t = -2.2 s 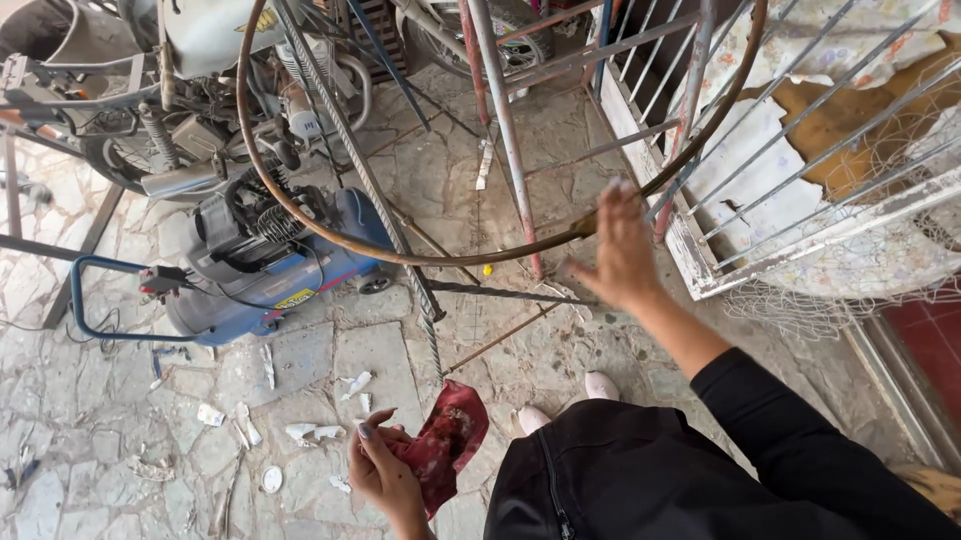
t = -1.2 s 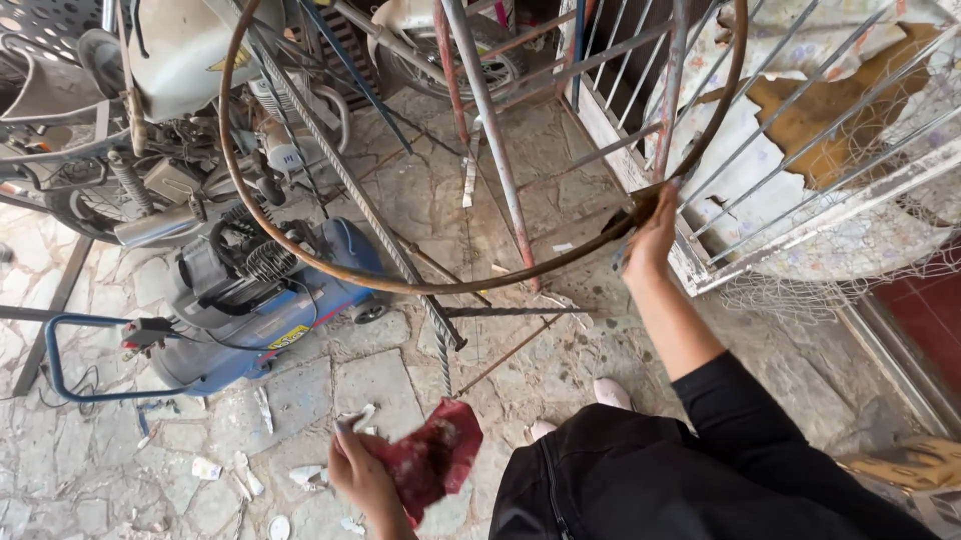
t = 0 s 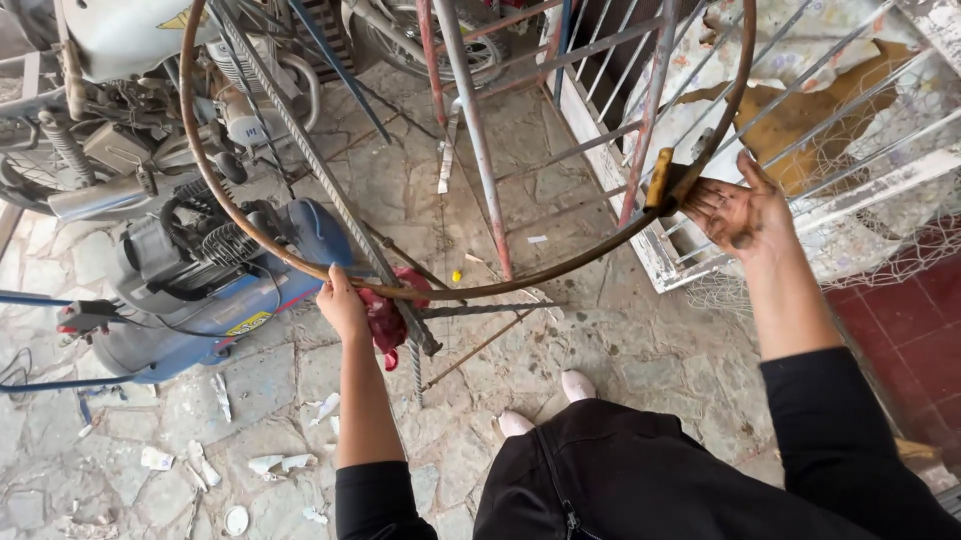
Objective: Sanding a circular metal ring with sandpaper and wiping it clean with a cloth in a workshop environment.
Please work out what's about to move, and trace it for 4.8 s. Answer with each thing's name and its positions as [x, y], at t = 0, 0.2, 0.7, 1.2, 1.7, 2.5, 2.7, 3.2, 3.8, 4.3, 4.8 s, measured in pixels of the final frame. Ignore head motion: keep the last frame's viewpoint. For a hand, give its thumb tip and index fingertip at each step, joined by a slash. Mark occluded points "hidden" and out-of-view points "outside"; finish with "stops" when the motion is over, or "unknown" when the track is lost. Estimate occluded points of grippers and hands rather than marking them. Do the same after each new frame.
yellow-brown sandpaper piece: [671, 181] [683, 168] [698, 158] [688, 163] [702, 176] [686, 192] [674, 192] [665, 201] [664, 212] stops
right hand: [736, 146]/[686, 171] [750, 146]/[692, 172] [773, 124]/[696, 153] [790, 144]/[691, 165] [794, 151]/[684, 177] [768, 178]/[671, 187] [773, 192]/[678, 198] [775, 212]/[663, 212] [744, 181]/[642, 188] [746, 209]/[646, 207] [701, 186]/[646, 204]

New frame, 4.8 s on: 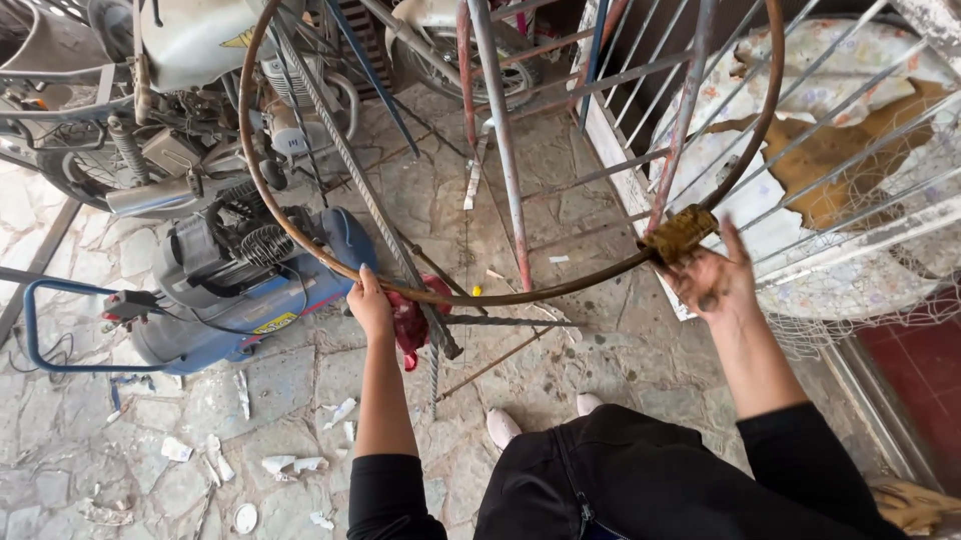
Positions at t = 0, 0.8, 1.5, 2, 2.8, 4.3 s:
yellow-brown sandpaper piece: [680, 234] [665, 235] [660, 247] [671, 240] [674, 244] [670, 231]
right hand: [721, 210]/[667, 226] [738, 213]/[654, 226] [677, 236]/[667, 238] [708, 202]/[661, 229] [691, 247]/[675, 249] [709, 207]/[672, 237]

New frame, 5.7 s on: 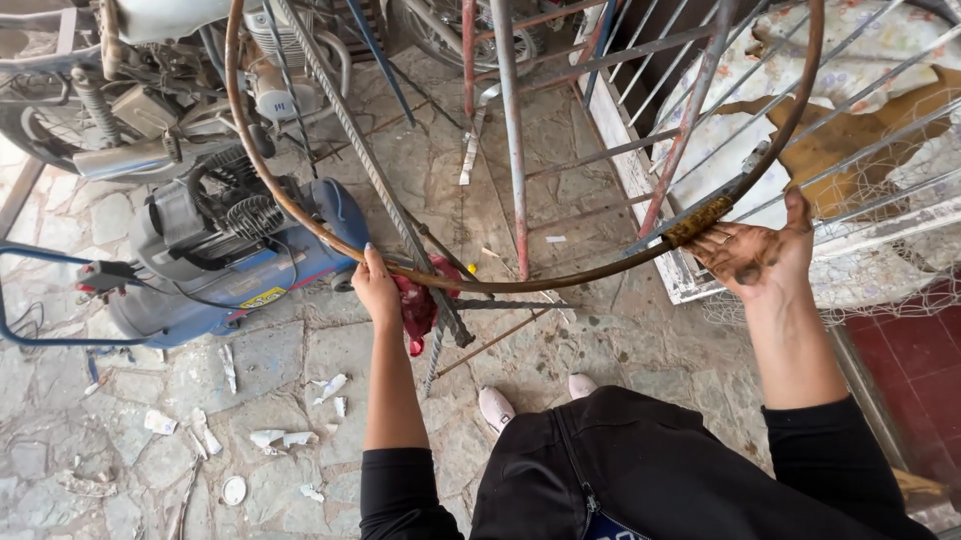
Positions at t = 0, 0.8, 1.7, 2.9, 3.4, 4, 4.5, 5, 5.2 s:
stained red cloth: [420, 305] [421, 305] [416, 305] [402, 316] [412, 310] [409, 314] [412, 310] [409, 318] [411, 307]
yellow-brown sandpaper piece: [697, 222] [678, 231] [677, 236] [529, 287] [595, 270] [543, 287] [697, 223] [666, 244] [745, 175]
right hand: [792, 175]/[709, 217] [704, 202]/[673, 211] [665, 208]/[659, 236] [584, 244]/[575, 276] [559, 248]/[564, 274] [557, 248]/[559, 264] [667, 208]/[663, 227] [701, 174]/[703, 200] [738, 162]/[737, 178]

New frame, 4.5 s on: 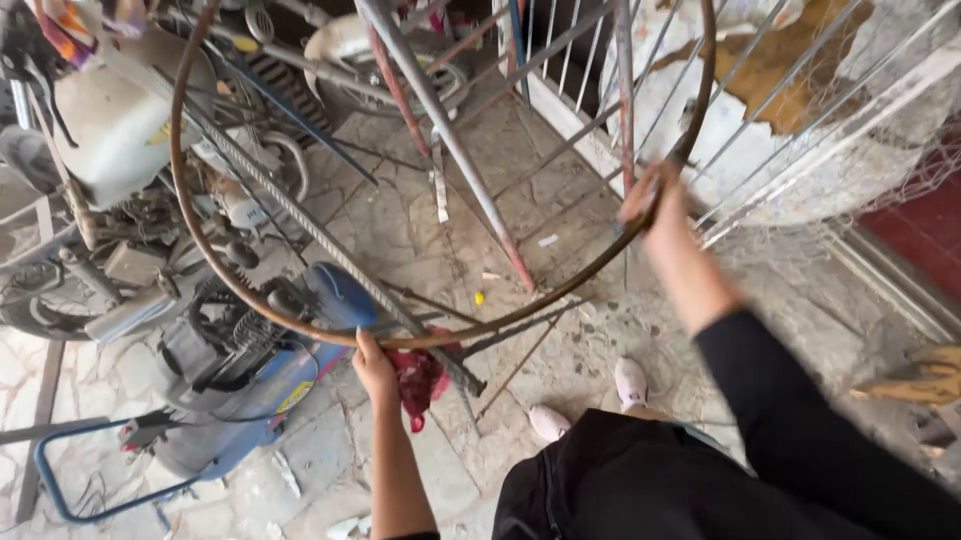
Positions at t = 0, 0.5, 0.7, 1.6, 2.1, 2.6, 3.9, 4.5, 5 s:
stained red cloth: [419, 376] [417, 385] [416, 375] [419, 381] [422, 382] [422, 383] [501, 496] [616, 358] [612, 346]
yellow-brown sandpaper piece: [647, 207] [627, 235] [673, 147] [664, 164] [616, 261] [620, 254] [587, 277] [575, 285] [578, 278]
left hand: [355, 337]/[380, 345] [355, 335]/[381, 346] [354, 337]/[380, 350] [358, 337]/[381, 350] [358, 340]/[387, 354] [360, 339]/[389, 349] [445, 475]/[465, 483] [582, 296]/[573, 297] [575, 298]/[574, 308]
right hand: [615, 202]/[617, 221] [634, 160]/[645, 183] [662, 138]/[667, 153] [645, 155]/[661, 170] [628, 233]/[610, 238] [641, 245]/[659, 234] [600, 296]/[576, 256] [579, 280]/[568, 271] [600, 287]/[578, 265]

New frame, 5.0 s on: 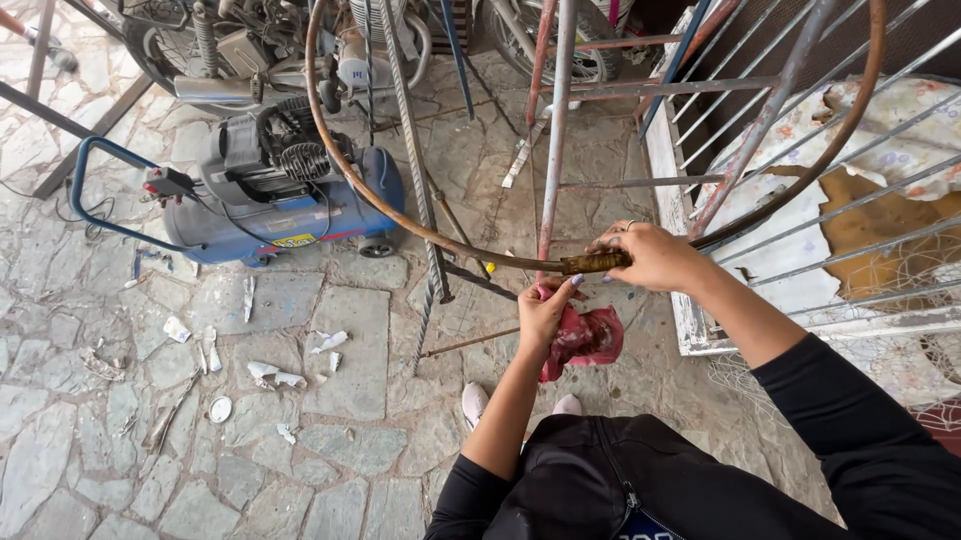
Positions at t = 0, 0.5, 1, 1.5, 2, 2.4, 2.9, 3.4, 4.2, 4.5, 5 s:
stained red cloth: [583, 336] [583, 332] [582, 330] [576, 360] [583, 368] [584, 404] outside outside outside outside outside
yellow-brown sandpaper piece: [595, 262] [583, 266] [583, 267] [598, 294] [628, 317] [655, 400] outside outside outside outside outside
left hand: [581, 277]/[574, 286] [562, 265]/[569, 274] [570, 261]/[574, 274] [567, 293]/[566, 299] [588, 312]/[586, 310] [624, 373]/[634, 349] outside outside outside outside outside
right hand: [608, 280]/[603, 254] [606, 269]/[602, 263] [605, 274]/[598, 261] [615, 325]/[609, 327] [644, 350]/[639, 356] [663, 431]/[662, 429] outside outside outside outside outside

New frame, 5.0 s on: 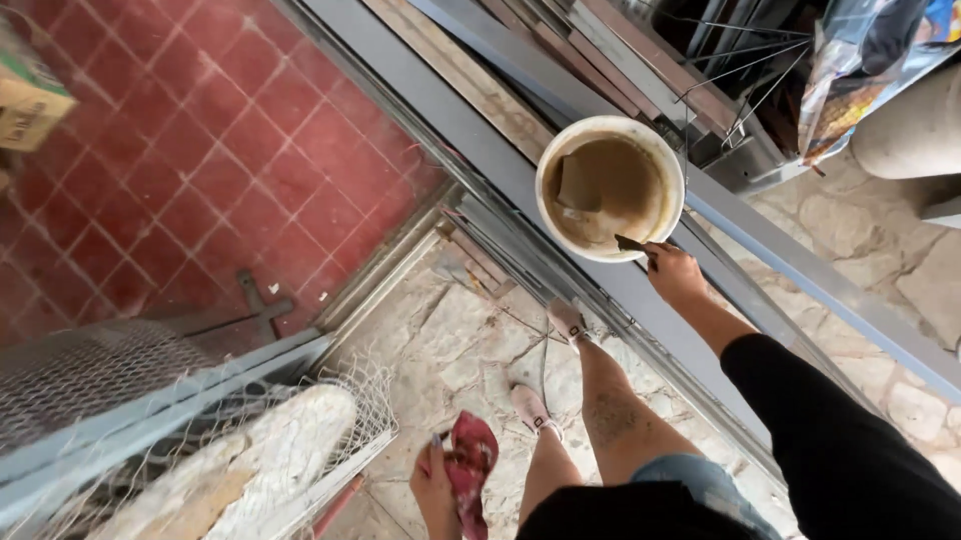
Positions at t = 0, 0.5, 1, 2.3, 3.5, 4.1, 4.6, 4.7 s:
stained red cloth: [470, 465] [522, 429] [491, 348] outside outside outside outside outside
yellow-brown sandpaper piece: [632, 245] [618, 200] hidden hidden hidden hidden hidden hidden
left hand: [438, 451]/[449, 445] [481, 421]/[500, 422] [472, 371]/[469, 352] outside outside outside outside outside
right hand: [654, 265]/[642, 251] [620, 238]/[611, 218] [539, 275]/[544, 280] outside outside outside outside outside

